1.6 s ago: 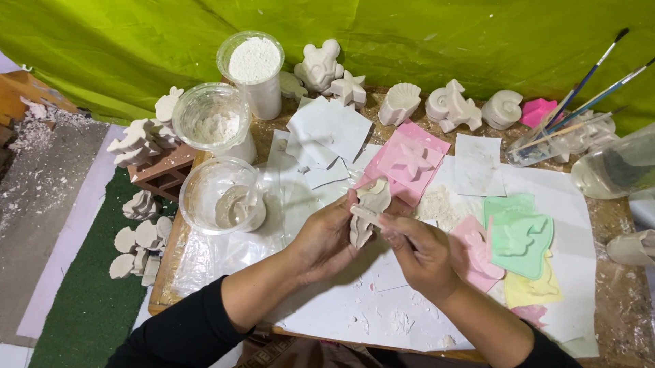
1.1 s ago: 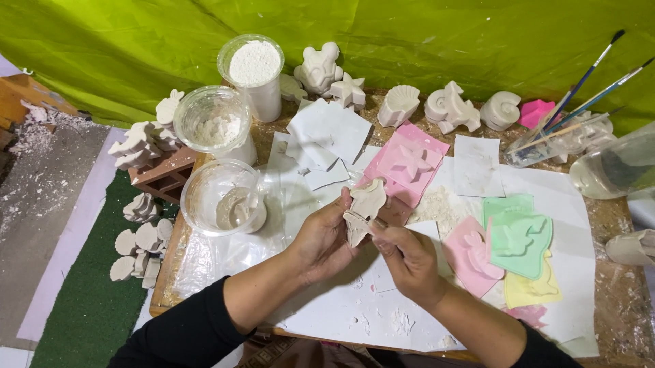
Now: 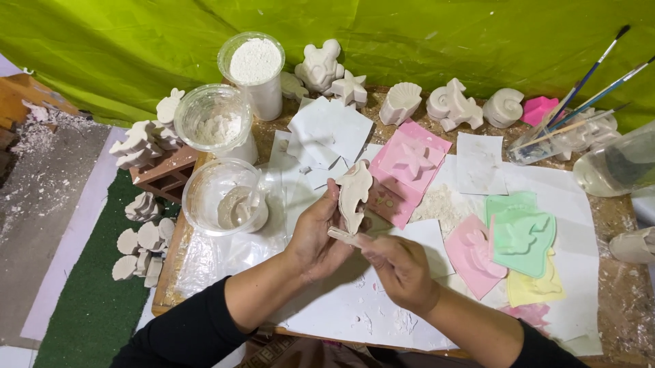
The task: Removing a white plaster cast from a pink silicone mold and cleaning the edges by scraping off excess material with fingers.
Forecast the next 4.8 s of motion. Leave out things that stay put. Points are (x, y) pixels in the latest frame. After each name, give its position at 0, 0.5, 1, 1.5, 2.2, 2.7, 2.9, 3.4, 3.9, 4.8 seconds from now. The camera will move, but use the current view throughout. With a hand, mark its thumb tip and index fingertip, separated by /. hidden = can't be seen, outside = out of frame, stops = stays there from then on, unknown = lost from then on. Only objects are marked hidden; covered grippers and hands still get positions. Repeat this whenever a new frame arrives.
white dolphin-shaped plaster cast: (354, 195) (357, 195) (367, 211) (377, 219) (375, 222) (374, 217) (375, 210) (370, 209) stops
flat plaster-coated scraping stick: (347, 238) (356, 238) (377, 205) (392, 203) (387, 209) (381, 210) (371, 223) (378, 217) (380, 220) (366, 225)
left hand: (332, 179)/(368, 177) (336, 178)/(376, 168) (348, 184)/(370, 206) (364, 192)/(390, 212) (365, 192)/(404, 203) (358, 188)/(381, 219) (355, 189)/(381, 212) (355, 185)/(382, 200) (348, 187)/(372, 204) (352, 189)/(395, 191)
right hand: (366, 257)/(359, 241) (376, 253)/(372, 237) (406, 227)/(394, 218) (414, 225)/(403, 206) (406, 227)/(398, 211) (407, 230)/(394, 215) (393, 238)/(378, 227) (396, 232)/(379, 225) (399, 237)/(389, 228) (390, 240)/(380, 227)

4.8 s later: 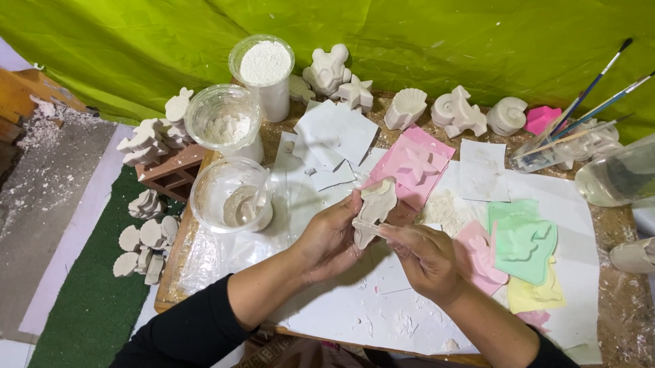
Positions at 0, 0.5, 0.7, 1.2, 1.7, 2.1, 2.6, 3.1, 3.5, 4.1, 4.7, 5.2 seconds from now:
white dolphin-shaped plaster cast: (374, 210) (374, 213) (374, 211) (376, 220) (372, 213) (374, 218) (378, 217) (388, 212) (387, 211) (391, 216) (396, 218) (397, 221)
flat plaster-coated scraping stick: (370, 227) (382, 216) (381, 229) (400, 201) (381, 224) (397, 208) (395, 212) (419, 199) (402, 203) (406, 208) (413, 206) (414, 204)
left hand: (359, 191)/(401, 194) (361, 195)/(392, 186) (357, 190)/(393, 188) (364, 196)/(382, 217) (357, 191)/(378, 208) (359, 195)/(382, 211) (360, 196)/(384, 213) (372, 218)/(389, 186) (382, 222)/(389, 188) (391, 233)/(391, 194) (392, 234)/(395, 195) (391, 230)/(396, 198)
right hand: (393, 243)/(384, 229) (403, 236)/(396, 218) (400, 241)/(392, 227) (423, 216)/(410, 205) (404, 233)/(390, 225) (418, 226)/(406, 213) (409, 230)/(402, 218) (425, 217)/(421, 211) (407, 225)/(409, 199) (413, 229)/(411, 207) (423, 223)/(419, 203) (429, 216)/(420, 201)

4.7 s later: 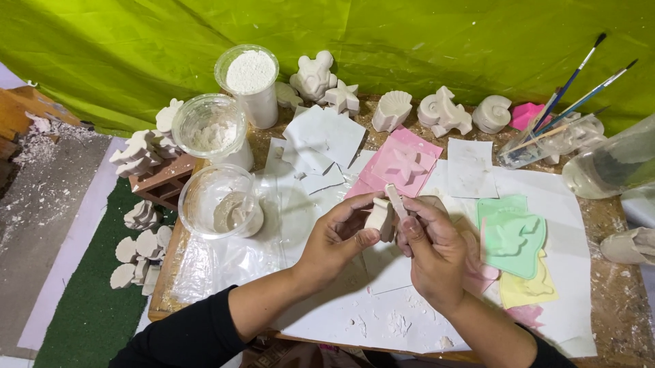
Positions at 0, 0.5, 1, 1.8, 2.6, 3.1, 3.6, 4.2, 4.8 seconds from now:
white dolphin-shaped plaster cast: (380, 217) (382, 221) (374, 215) (371, 215) (366, 210) (372, 215) (371, 213) (364, 226) (361, 228)
flat plaster-coated scraping stick: (397, 204) (397, 202) (394, 206) (393, 214) (378, 228) (390, 219) (384, 216) (376, 218) (371, 220)
left hand: (376, 233)/(378, 195) (375, 230)/(380, 198) (373, 225)/(378, 194) (380, 234)/(374, 191) (374, 233)/(369, 189) (378, 236)/(371, 196) (374, 227)/(374, 198) (350, 204)/(386, 192) (355, 201)/(380, 200)
right hand: (407, 221)/(403, 202) (412, 213)/(403, 199) (410, 220)/(399, 204) (408, 224)/(397, 212) (394, 246)/(388, 228) (404, 227)/(389, 222) (405, 226)/(392, 215) (392, 231)/(384, 217) (396, 230)/(385, 219)

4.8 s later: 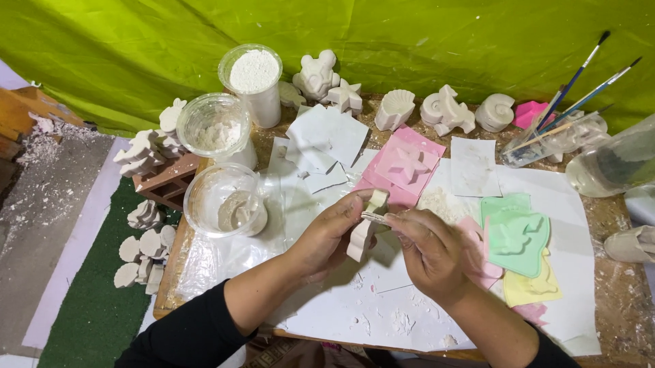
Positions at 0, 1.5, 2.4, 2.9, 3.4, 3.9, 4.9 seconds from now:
white dolphin-shaped plaster cast: (366, 226) (357, 222) (350, 217) (346, 216) (333, 208) (334, 208) (353, 225)
flat plaster-coated scraping stick: (377, 218) (344, 245) (369, 217) (347, 237) (343, 239) (332, 248) (361, 222)
left hand: (361, 199)/(386, 198) (353, 195)/(369, 215) (340, 188)/(371, 197) (333, 188)/(360, 194) (318, 184)/(346, 186) (324, 190)/(354, 186) (345, 194)/(373, 204)
right hand: (402, 227)/(391, 216) (372, 252)/(357, 241) (381, 238)/(379, 219) (368, 254)/(354, 238) (360, 257)/(352, 240) (349, 263)/(339, 247) (378, 236)/(369, 219)

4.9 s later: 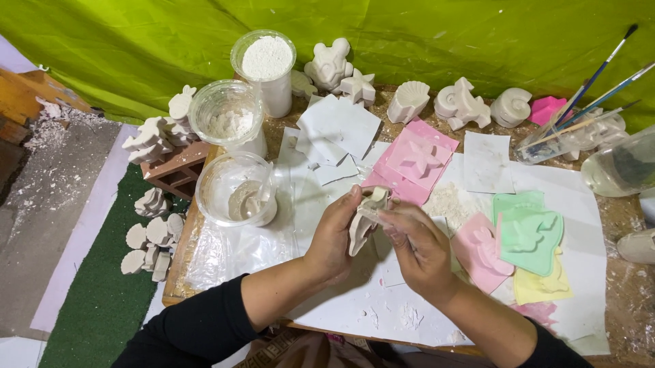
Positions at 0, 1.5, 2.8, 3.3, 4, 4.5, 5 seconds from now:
white dolphin-shaped plaster cast: (365, 219) (372, 220) (367, 220) (358, 215) (358, 213) stops
flat plaster-coated scraping stick: (374, 216) (382, 215) (384, 207) (383, 210) (385, 209) (360, 227) (368, 225)
left hand: (358, 187)/(385, 198) (353, 204)/(391, 192) (358, 174)/(386, 208) (355, 179)/(387, 193) (354, 179)/(374, 189) (339, 184)/(367, 178) (341, 188)/(366, 178)
right hand: (390, 231)/(382, 213) (398, 237)/(393, 217) (413, 221)/(395, 211) (405, 229)/(398, 213) (401, 229)/(395, 207) (379, 245)/(372, 226) (385, 244)/(377, 226)

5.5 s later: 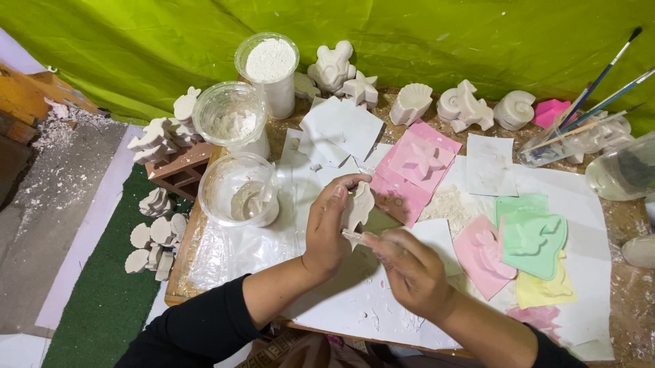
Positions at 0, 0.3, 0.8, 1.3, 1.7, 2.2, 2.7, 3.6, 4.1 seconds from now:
white dolphin-shaped plaster cast: (358, 209) (359, 210) (362, 214) (360, 213) (356, 208) (358, 213) (370, 214) (396, 213) (395, 215)
flat plaster-coated scraping stick: (356, 237) (355, 237) (365, 234) (366, 229) (367, 226) (382, 220) (373, 228) (422, 201) (410, 213)
left hand: (341, 187)/(369, 179) (340, 189)/(368, 180) (350, 185)/(378, 186) (358, 179)/(388, 181) (338, 173)/(374, 176) (331, 200)/(359, 177) (342, 206)/(376, 185) (403, 234)/(403, 183) (404, 237)/(401, 182)
right hand: (382, 250)/(368, 236) (384, 250)/(368, 235) (398, 239)/(380, 230) (397, 238)/(386, 232) (397, 235)/(380, 229) (393, 243)/(392, 226) (396, 244)/(386, 231) (438, 213)/(432, 197) (425, 224)/(418, 214)

